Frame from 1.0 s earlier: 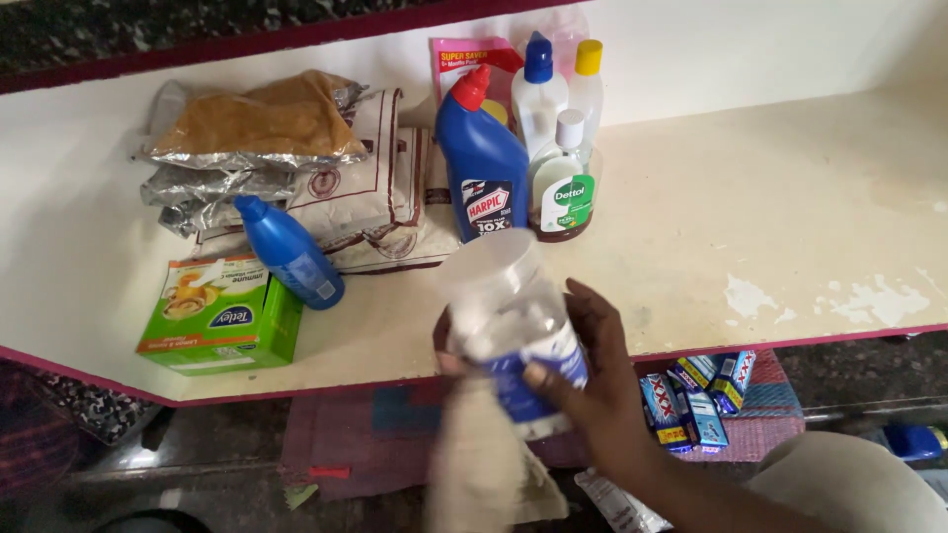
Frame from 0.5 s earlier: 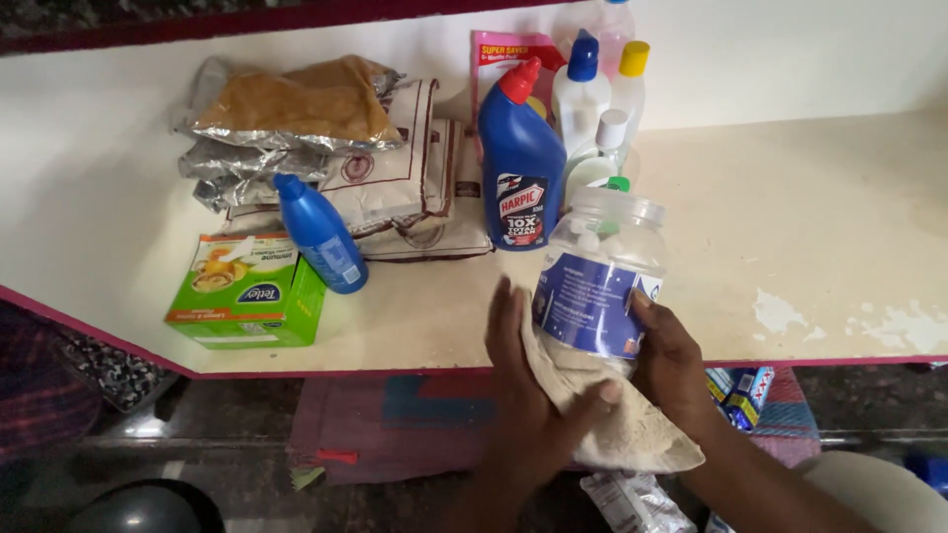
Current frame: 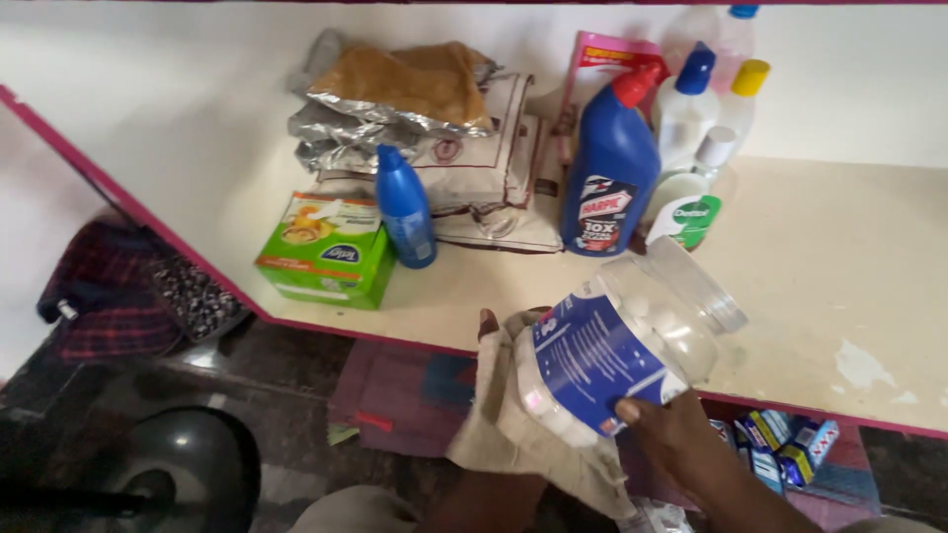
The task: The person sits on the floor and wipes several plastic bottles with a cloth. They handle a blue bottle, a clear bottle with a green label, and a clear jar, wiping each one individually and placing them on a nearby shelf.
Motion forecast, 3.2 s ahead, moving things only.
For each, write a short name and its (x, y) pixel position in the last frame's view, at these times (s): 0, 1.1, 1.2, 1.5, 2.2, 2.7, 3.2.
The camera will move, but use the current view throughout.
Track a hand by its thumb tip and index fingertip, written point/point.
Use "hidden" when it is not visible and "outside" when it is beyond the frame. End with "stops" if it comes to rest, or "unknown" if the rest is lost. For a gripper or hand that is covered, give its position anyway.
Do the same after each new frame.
clear plastic jar with blue label: (622, 348) (604, 393) (599, 403) (628, 381) (593, 351) (589, 341) (613, 379)
beige cloth: (521, 434) (557, 401) (508, 410) (556, 431) (574, 428) (566, 416) (535, 445)
left hand: (546, 331)/(574, 316) (537, 290)/(549, 258) (507, 266)/(565, 250) (564, 327)/(554, 258) (589, 329)/(537, 270) (545, 323)/(513, 261) (544, 344)/(535, 266)
right hand: (618, 399)/(609, 363) (631, 424)/(624, 336) (629, 418)/(619, 350) (679, 343)/(638, 353) (609, 379)/(627, 307) (615, 397)/(628, 313) (661, 342)/(606, 368)

